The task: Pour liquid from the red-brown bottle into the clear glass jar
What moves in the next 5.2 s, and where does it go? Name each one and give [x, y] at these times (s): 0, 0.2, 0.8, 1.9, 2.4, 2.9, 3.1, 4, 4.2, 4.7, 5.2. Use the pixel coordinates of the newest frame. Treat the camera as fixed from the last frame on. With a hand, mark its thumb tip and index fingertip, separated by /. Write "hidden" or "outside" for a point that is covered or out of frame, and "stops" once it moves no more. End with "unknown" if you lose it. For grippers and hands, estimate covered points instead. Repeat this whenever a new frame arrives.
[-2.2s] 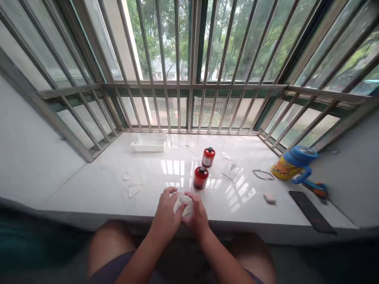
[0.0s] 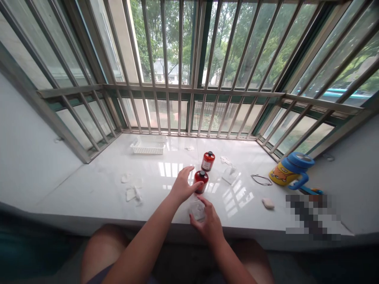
red-brown bottle: [201, 181] [202, 181] [190, 191] [191, 191] [189, 193] [189, 192] [189, 193] [189, 192] [189, 192] [189, 192] [200, 200]
clear glass jar: [198, 211] [214, 204] [224, 193] [223, 193] [223, 194] [223, 194] [223, 194] [223, 194] [223, 194] [219, 194] [219, 196]
black bottle cap: [203, 173] [202, 173] [190, 186] [191, 186] [190, 185] [190, 185] [190, 185] [176, 177] [162, 186] [159, 190] [159, 190]
left hand: [201, 183]/[195, 168] [210, 179]/[206, 169] [197, 190]/[197, 183] [198, 190]/[195, 181] [193, 187]/[190, 183] [198, 188]/[192, 182] [197, 187]/[188, 180] [180, 177]/[178, 173] [166, 186]/[165, 183] [185, 195]/[177, 176] [210, 209]/[203, 191]
right hand: [194, 214]/[200, 198] [209, 207]/[217, 193] [217, 194]/[227, 184] [216, 195]/[226, 184] [217, 195]/[226, 184] [217, 195]/[226, 184] [217, 194]/[226, 184] [217, 194]/[226, 185] [217, 195]/[226, 185] [213, 199]/[220, 187] [225, 215]/[222, 209]

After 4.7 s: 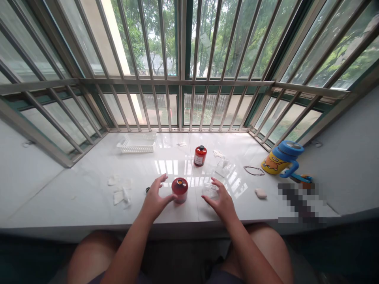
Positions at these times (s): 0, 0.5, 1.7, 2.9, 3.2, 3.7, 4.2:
red-brown bottle: [179, 190] [190, 198] [234, 200] [203, 201] [206, 199] stops
clear glass jar: [211, 189] [210, 192] [199, 196] [182, 212] stops
left hand: [175, 193]/[166, 175] [201, 207]/[193, 188] [202, 204]/[194, 188] [189, 221]/[183, 197] stops
right hand: [205, 195]/[212, 182] [216, 211]/[213, 204] [222, 202]/[240, 191] [208, 203]/[202, 189] [209, 202]/[200, 191] stops

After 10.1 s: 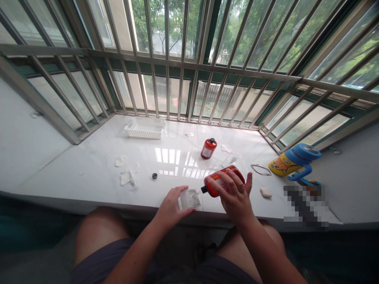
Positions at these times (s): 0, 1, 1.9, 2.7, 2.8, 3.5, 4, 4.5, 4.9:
red-brown bottle: [223, 182] [220, 181] [216, 181] [213, 180] [213, 180] [206, 188] [204, 184] [211, 182] [211, 182]
clear glass jar: [189, 200] [189, 200] [189, 200] [189, 200] [189, 200] [183, 196] [182, 188] stops
black bottle cap: [155, 176] [155, 176] [155, 176] [155, 176] [155, 176] [155, 176] [155, 176] [155, 174] [199, 192]
left hand: [193, 210]/[188, 188] [193, 210]/[188, 188] [193, 210]/[188, 188] [192, 210]/[188, 188] [192, 210]/[187, 188] [187, 204]/[182, 185] [162, 176]/[160, 168] [162, 173]/[161, 172] [199, 186]/[193, 184]
right hand: [220, 186]/[208, 180] [219, 186]/[205, 181] [214, 186]/[201, 182] [209, 186]/[197, 184] [208, 187]/[197, 184] [208, 191]/[199, 180] [196, 191]/[209, 175] [210, 192]/[221, 182] [200, 197]/[201, 188]

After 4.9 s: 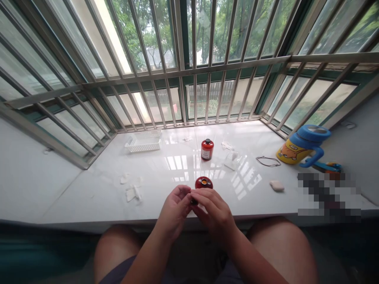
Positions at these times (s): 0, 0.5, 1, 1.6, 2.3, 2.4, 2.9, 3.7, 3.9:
red-brown bottle: [204, 186] [202, 186] [204, 187] [205, 188] [222, 184] stops
black bottle cap: [193, 200] [203, 182] [203, 181] [204, 181] [227, 175] stops
white jar pump top: [137, 193] [137, 193] [137, 193] [137, 193] [137, 192] [139, 191] [178, 210] [188, 188] [183, 192]
left hand: [193, 194]/[190, 192] [207, 196]/[206, 173] [208, 194]/[208, 176] [209, 195]/[209, 178] [140, 196]/[136, 193] [141, 195]/[140, 190] [178, 214]/[186, 199] [187, 202]/[184, 186] [185, 201]/[184, 187]
right hand: [196, 205]/[190, 196] [205, 183]/[198, 175] [207, 190]/[211, 177] [206, 187]/[215, 178] [220, 177]/[229, 168] [222, 178]/[231, 168] [185, 208]/[174, 201] [186, 193]/[184, 188] [183, 195]/[180, 191]

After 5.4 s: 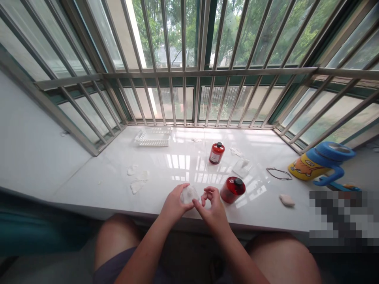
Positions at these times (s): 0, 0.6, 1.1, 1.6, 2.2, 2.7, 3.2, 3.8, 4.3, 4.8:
red-brown bottle: [233, 190] [234, 189] [251, 185] [251, 182] [236, 180] [236, 180] [236, 180] [247, 186] [235, 164] [242, 161]
red-brown bottle with white label: [217, 153] [217, 153] [217, 153] [214, 150] [160, 170] [157, 167] stops
clear glass jar: [189, 196] [206, 191] [224, 193] [224, 193] [224, 193] [224, 193] [220, 192] [213, 161] stops
white jar pump top: [191, 193] [207, 188] [225, 189] [225, 189] [225, 189] [225, 189] [222, 187] [215, 156] stops
clear glass jar with top: [241, 168] [241, 168] [241, 168] [241, 168] [241, 168] [211, 169] [182, 175] [182, 175] [182, 175] [176, 179]
left hand: [192, 203]/[190, 186] [213, 201]/[207, 180] [224, 155]/[208, 143] [218, 149]/[219, 146] [164, 160]/[163, 164] [160, 157]/[160, 162] [160, 157]/[160, 161] [159, 157]/[160, 161] [158, 157]/[160, 159] [158, 158]/[158, 156]
right hand: [194, 202]/[203, 190] [231, 183]/[228, 181] [249, 176]/[246, 176] [251, 174]/[250, 174] [232, 161]/[235, 153] [211, 167]/[210, 158] [228, 200]/[216, 182] [243, 177]/[243, 159] [233, 159]/[234, 149] [173, 182]/[173, 171]

